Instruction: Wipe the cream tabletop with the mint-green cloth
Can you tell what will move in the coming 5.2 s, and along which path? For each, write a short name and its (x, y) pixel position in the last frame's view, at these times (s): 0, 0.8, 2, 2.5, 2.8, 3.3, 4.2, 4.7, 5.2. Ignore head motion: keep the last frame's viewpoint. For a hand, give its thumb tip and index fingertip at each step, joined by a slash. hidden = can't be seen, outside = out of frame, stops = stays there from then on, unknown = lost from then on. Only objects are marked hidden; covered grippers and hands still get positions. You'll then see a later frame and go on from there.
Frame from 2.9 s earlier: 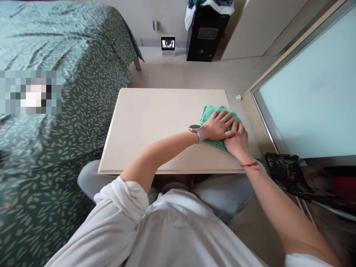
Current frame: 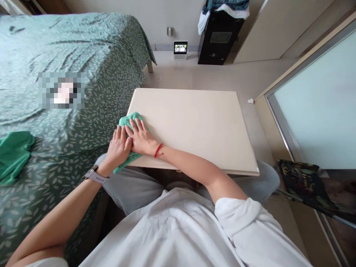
mint-green cloth: (130, 139) (231, 139) (135, 145) (206, 140) (234, 147) (206, 157) (134, 138) (151, 104) (214, 102)
left hand: (130, 138)/(126, 127) (248, 145)/(245, 129) (142, 148)/(137, 136) (218, 145)/(213, 129) (257, 157)/(253, 140) (215, 173)/(214, 151) (136, 133)/(130, 124) unknown

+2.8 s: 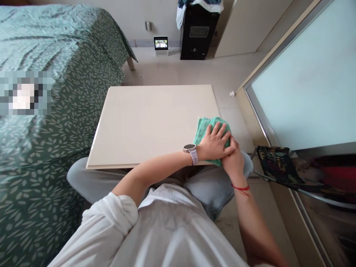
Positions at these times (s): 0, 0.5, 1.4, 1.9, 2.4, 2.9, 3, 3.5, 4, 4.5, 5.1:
mint-green cloth: (212, 139) (186, 152) (112, 140) (129, 104) (192, 97) (210, 123) (209, 125) (141, 104) (115, 124) (180, 110) (181, 123)
left hand: (232, 147)/(228, 132) (195, 166)/(193, 146) (113, 135)/(107, 126) unknown
right hand: (222, 146)/(227, 133) (190, 158)/(192, 146) (114, 137)/(107, 126) (135, 102)/(132, 93) (197, 98)/(197, 88) (216, 129)/(221, 115) (214, 130)/(220, 115) (145, 103)/(146, 93) (118, 123)/(115, 111) (186, 111)/(184, 99) (183, 127)/(187, 114)

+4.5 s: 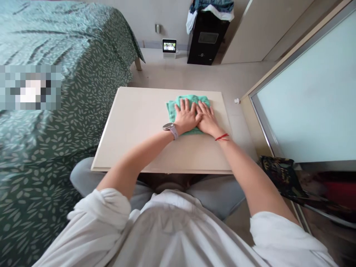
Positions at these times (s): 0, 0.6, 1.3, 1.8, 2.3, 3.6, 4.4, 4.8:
mint-green cloth: (189, 114) (189, 128) (118, 140) (189, 132) (211, 143) (183, 140) (187, 158) (137, 159)
left hand: (199, 114)/(193, 103) (193, 132)/(195, 118) (124, 138)/(117, 127) (201, 135)/(194, 120) (216, 149)/(218, 135) (193, 143)/(188, 127) (198, 172)/(195, 151) (144, 173)/(139, 154)
right hand: (194, 116)/(193, 104) (191, 132)/(196, 119) (123, 138)/(119, 126) (195, 136)/(194, 121) (212, 148)/(218, 136) (189, 144)/(188, 130) (190, 165)/(194, 152) (141, 168)/(139, 153)

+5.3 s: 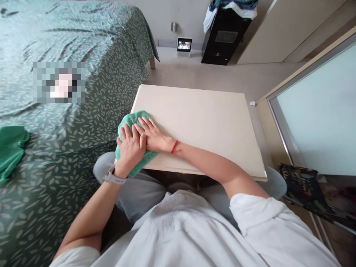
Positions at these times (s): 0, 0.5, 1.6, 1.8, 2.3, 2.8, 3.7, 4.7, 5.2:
mint-green cloth: (135, 141) (147, 102) (232, 111) (232, 115) (157, 101) (141, 119) (236, 126) (138, 129) (184, 129)
left hand: (141, 135)/(133, 126) (164, 105)/(153, 91) (245, 112)/(248, 105) (240, 117)/(244, 109) (161, 99)/(162, 91) (149, 113)/(143, 105) (253, 130)/(253, 118) (143, 127)/(137, 116) (199, 129)/(191, 117)
right hand: (141, 137)/(134, 125) (152, 101)/(150, 91) (240, 115)/(246, 108) (234, 118)/(243, 111) (160, 101)/(163, 91) (148, 116)/(143, 105) (243, 131)/(250, 120) (141, 129)/(139, 115) (197, 131)/(192, 117)

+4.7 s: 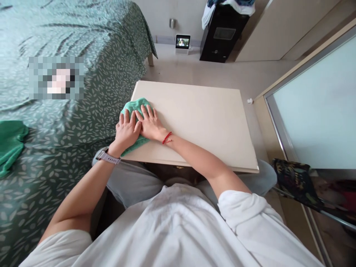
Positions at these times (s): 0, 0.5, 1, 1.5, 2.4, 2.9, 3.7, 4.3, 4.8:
mint-green cloth: (135, 125) (180, 125) (231, 134) (180, 131) (158, 137) (232, 140) (151, 136) (129, 144) (199, 151)
left hand: (140, 122)/(134, 112) (195, 124)/(187, 112) (249, 140)/(248, 127) (185, 134)/(187, 121) (173, 136)/(165, 123) (250, 146)/(246, 131) (157, 137)/(157, 124) (137, 149)/(133, 135) (214, 166)/(209, 146)
right hand: (138, 124)/(136, 111) (192, 126)/(188, 113) (238, 141)/(245, 128) (184, 134)/(189, 121) (172, 137)/(166, 123) (239, 147)/(242, 133) (158, 138)/(159, 123) (138, 149)/(133, 135) (210, 163)/(208, 148)

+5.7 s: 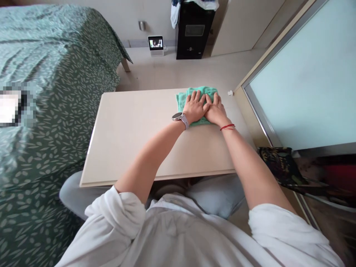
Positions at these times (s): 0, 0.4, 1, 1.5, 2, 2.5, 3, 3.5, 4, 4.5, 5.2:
mint-green cloth: (197, 105) (158, 100) (110, 116) (142, 108) (204, 111) (174, 108) (114, 117) (117, 124) (188, 108) (205, 118) (112, 122)
left hand: (206, 105)/(204, 95) (166, 96)/(164, 88) (115, 111)/(107, 104) (155, 104)/(145, 96) (216, 112)/(215, 102) (178, 108)/(178, 98) (113, 116)/(114, 106) (129, 118)/(121, 109) (197, 107)/(193, 96) (216, 120)/(216, 109) (113, 119)/(114, 109)
right hand: (206, 103)/(209, 95) (166, 98)/(166, 88) (114, 112)/(110, 104) (152, 107)/(148, 97) (213, 114)/(216, 104) (176, 109)/(178, 97) (110, 116)/(112, 104) (126, 122)/(120, 110) (192, 109)/(192, 97) (210, 121)/(216, 110) (113, 121)/(113, 108)

